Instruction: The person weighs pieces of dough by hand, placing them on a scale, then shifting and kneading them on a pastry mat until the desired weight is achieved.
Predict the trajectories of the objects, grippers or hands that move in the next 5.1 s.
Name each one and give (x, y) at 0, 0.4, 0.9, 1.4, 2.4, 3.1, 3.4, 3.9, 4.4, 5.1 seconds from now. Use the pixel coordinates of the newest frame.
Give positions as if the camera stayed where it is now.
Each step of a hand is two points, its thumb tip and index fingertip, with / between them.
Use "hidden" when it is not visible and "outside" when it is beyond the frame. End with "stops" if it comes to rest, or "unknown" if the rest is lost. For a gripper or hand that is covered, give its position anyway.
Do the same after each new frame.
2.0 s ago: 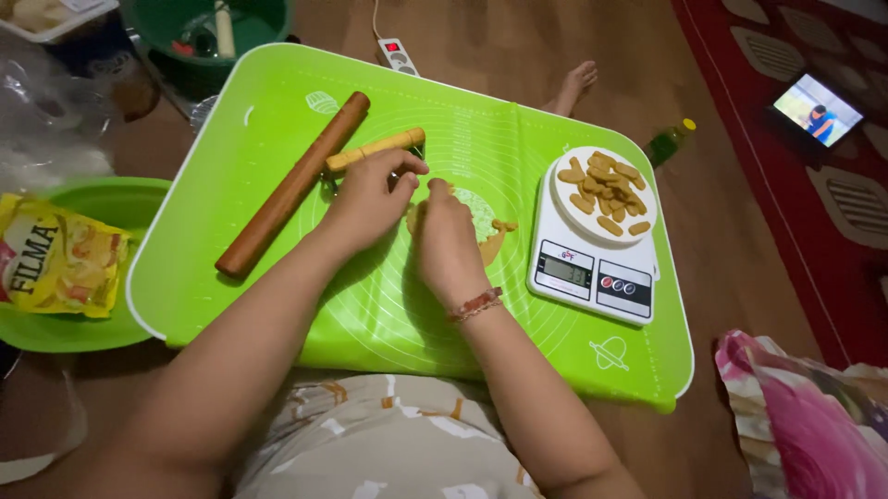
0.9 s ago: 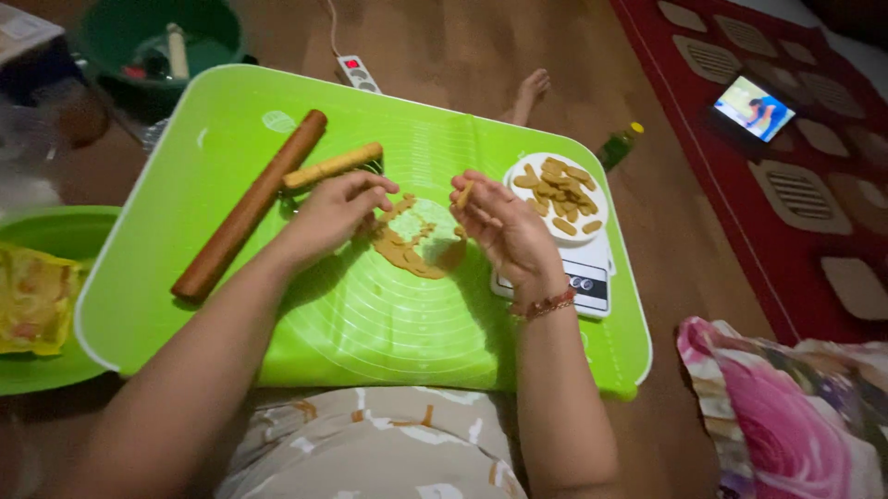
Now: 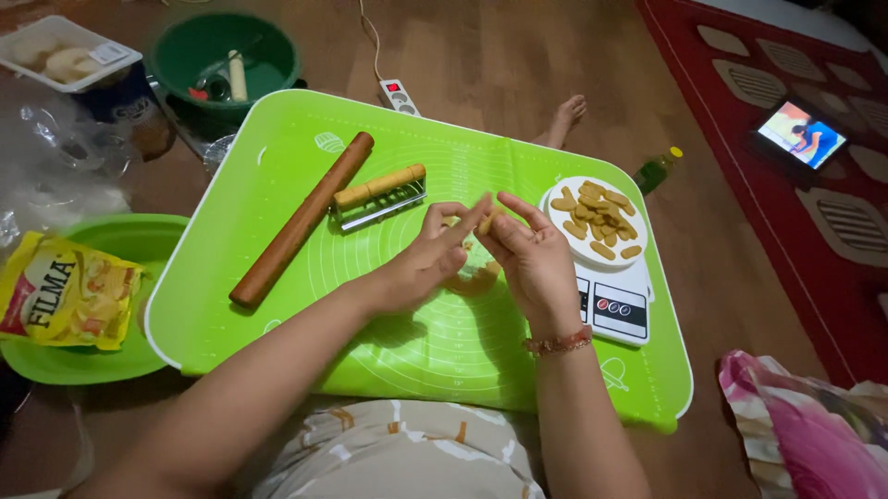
large portion of tan dough: (470, 272) (470, 272) (470, 272) (470, 272) (429, 254) (423, 254) (421, 253) (459, 266) (479, 253) (471, 279)
left hand: (464, 258)/(488, 203) (430, 211)/(444, 162) (404, 181)/(405, 136) (402, 179)/(416, 169) (417, 212)/(425, 202) (419, 214)/(426, 200) (420, 213)/(428, 201) (462, 217)/(467, 213) (467, 240)/(457, 235) (419, 250)/(432, 236)
right hand: (502, 219)/(500, 196) (560, 203)/(556, 193) (752, 162)/(703, 159) unknown

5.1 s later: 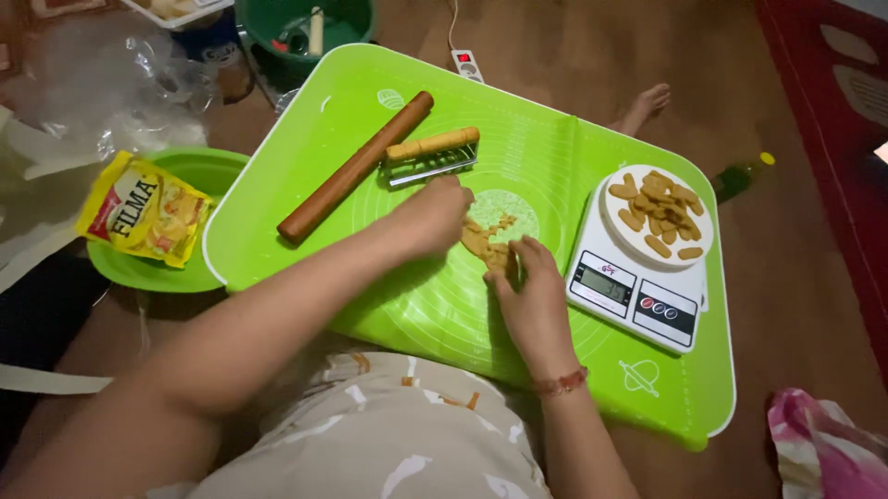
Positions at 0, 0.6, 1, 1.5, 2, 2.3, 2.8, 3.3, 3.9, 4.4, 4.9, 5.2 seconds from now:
large portion of tan dough: (487, 247) (490, 231) (497, 247) hidden hidden hidden (570, 213) (504, 288) (548, 191) (503, 205) hidden hidden
left hand: (452, 219)/(468, 208) (497, 247)/(490, 223) (504, 266)/(506, 208) (494, 265)/(502, 226) (493, 266)/(492, 261) (465, 261)/(470, 261) (565, 213)/(562, 210) (496, 305)/(507, 291) (541, 195)/(542, 182) (493, 214)/(496, 207) (538, 225)/(552, 175) (530, 153)/(526, 108)
right hand: (494, 275)/(516, 241) (609, 313)/(613, 275) (685, 356)/(670, 312) (640, 331)/(683, 308) (635, 326)/(654, 310) (633, 328)/(645, 312) (634, 329)/(643, 313) (628, 335)/(636, 318) (629, 334)/(633, 320) (625, 332)/(631, 321) (631, 331)/(636, 314) (629, 331)/(636, 314)

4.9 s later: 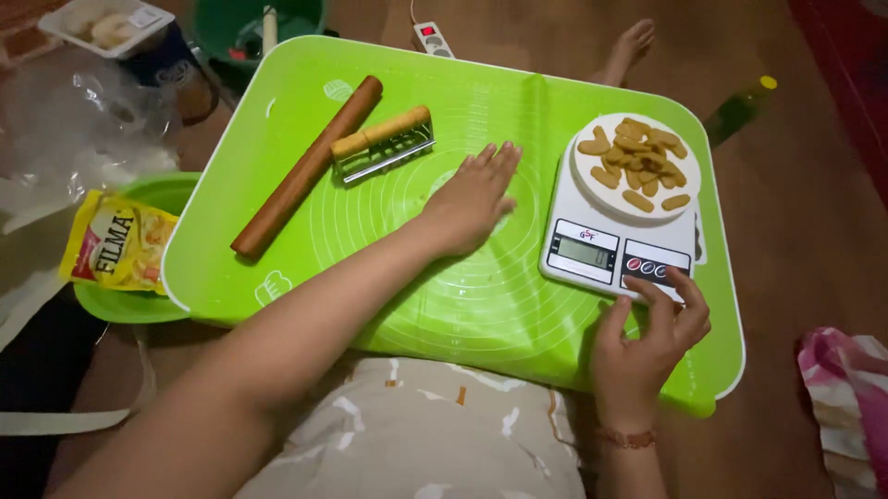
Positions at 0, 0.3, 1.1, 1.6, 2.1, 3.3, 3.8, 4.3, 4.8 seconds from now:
metal dough cutter with wooden handle: (383, 146) (383, 146) (383, 146) (383, 146) (383, 146) (410, 118) (406, 120) (416, 125) (415, 125)
left hand: (513, 203)/(519, 148) (492, 129)/(480, 81) (456, 248)/(498, 209) (456, 189)/(475, 142) (440, 257)/(466, 211) (382, 127)/(398, 121) (381, 128)/(399, 120) (390, 136)/(405, 121) (388, 135)/(410, 126)
right hand: (623, 302)/(626, 284) (621, 303)/(625, 284) (621, 310)/(623, 295) (619, 313)/(621, 299) (623, 311)/(625, 297) (422, 182)/(442, 163) (422, 159)/(436, 152) (438, 151)/(448, 147) (434, 149)/(437, 141)

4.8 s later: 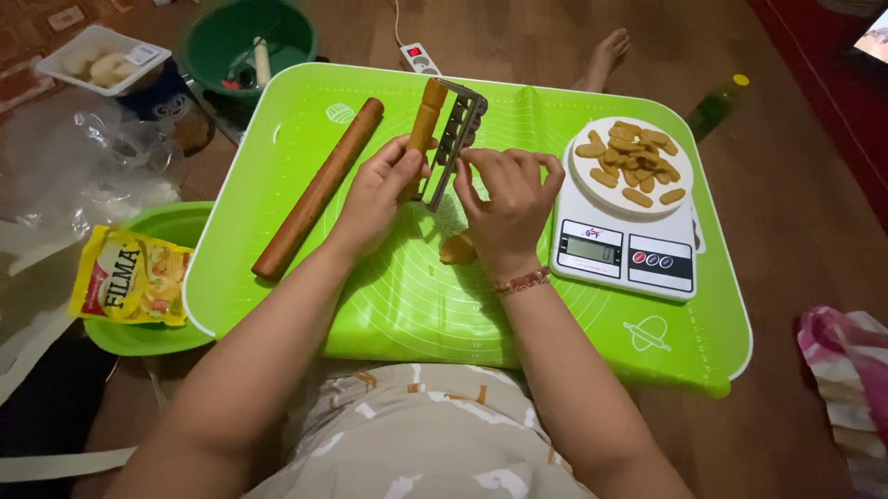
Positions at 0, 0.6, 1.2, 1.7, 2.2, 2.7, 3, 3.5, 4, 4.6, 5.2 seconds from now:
metal dough cutter with wooden handle: (440, 143) (404, 130) (364, 124) (373, 160) (387, 178) stops
large portion of tan dough: (459, 248) (459, 248) (445, 257) (470, 238) (440, 204) hidden hidden hidden hidden hidden (482, 221)
left hand: (415, 153)/(432, 144) (376, 130)/(397, 127) (348, 124)/(404, 130) (370, 145)/(376, 139) (456, 156)/(461, 117) (451, 185)/(463, 142) (445, 208)/(461, 166) (478, 170)/(485, 128) (537, 210)/(530, 172) (546, 200)/(528, 143) (526, 185)/(526, 134)
right hand: (461, 164)/(465, 157) (477, 248)/(474, 240) (438, 269)/(444, 242) (456, 244)/(459, 206) (451, 224)/(477, 146) (646, 316)/(662, 298) (613, 304)/(619, 288) (608, 303)/(614, 286) (594, 310)/(599, 294) (593, 307)/(598, 290) (601, 316)/(608, 299)

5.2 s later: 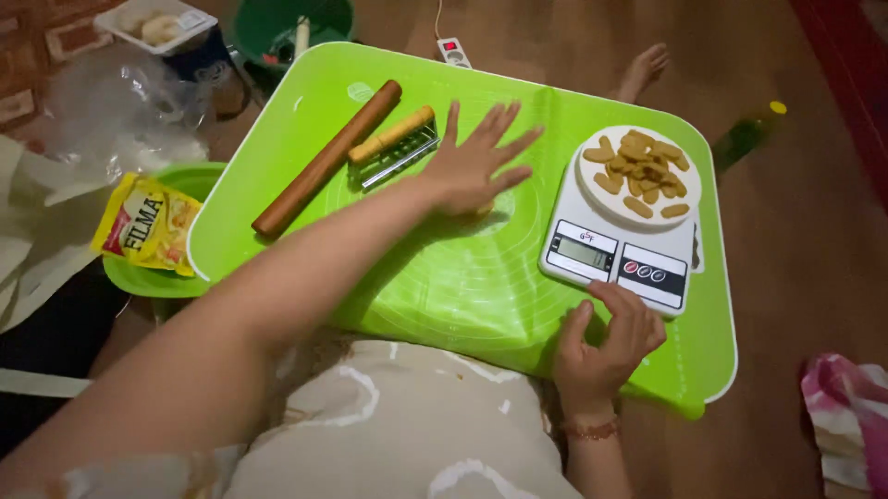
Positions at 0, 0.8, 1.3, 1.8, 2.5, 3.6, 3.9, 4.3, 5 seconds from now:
metal dough cutter with wooden handle: (394, 148) (394, 148) (394, 148) (394, 148) (394, 148) (402, 131) (391, 147) (468, 207) (468, 204)
large portion of tan dough: (477, 208) (464, 211) (457, 212) (469, 218) hidden (474, 209) stops
left hand: (526, 177)/(533, 127) (536, 225)/(547, 173) (512, 164)/(516, 120) (532, 163)/(530, 125) (543, 188)/(541, 141) (428, 153)/(421, 93) (390, 171)/(378, 128) (452, 217)/(469, 176) (459, 215)/(477, 173)

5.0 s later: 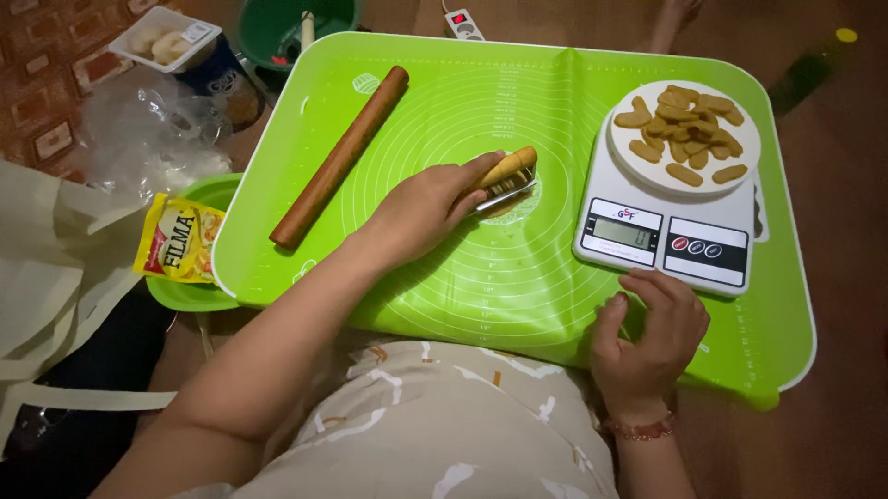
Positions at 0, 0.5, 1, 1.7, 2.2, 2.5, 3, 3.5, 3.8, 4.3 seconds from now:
metal dough cutter with wooden handle: (491, 184) (460, 148) (483, 175) (493, 170) (489, 177) (488, 179) (488, 182) (487, 180) (455, 103) (423, 111)
left hand: (483, 197)/(499, 149) (445, 162)/(455, 112) (473, 189)/(488, 145) (482, 182)/(501, 137) (479, 188)/(501, 144) (477, 192)/(496, 149) (478, 191)/(499, 148) (475, 187)/(498, 144) (436, 108)/(442, 66) (415, 131)/(425, 93)
right hand: (619, 299)/(625, 284) (619, 299)/(623, 282) (617, 299)/(621, 282) (621, 287)/(625, 274) (619, 300)/(625, 283) (613, 302)/(618, 288) (611, 306)/(614, 290) (611, 306)/(614, 290) (611, 305)/(614, 289) (579, 266)/(581, 242)

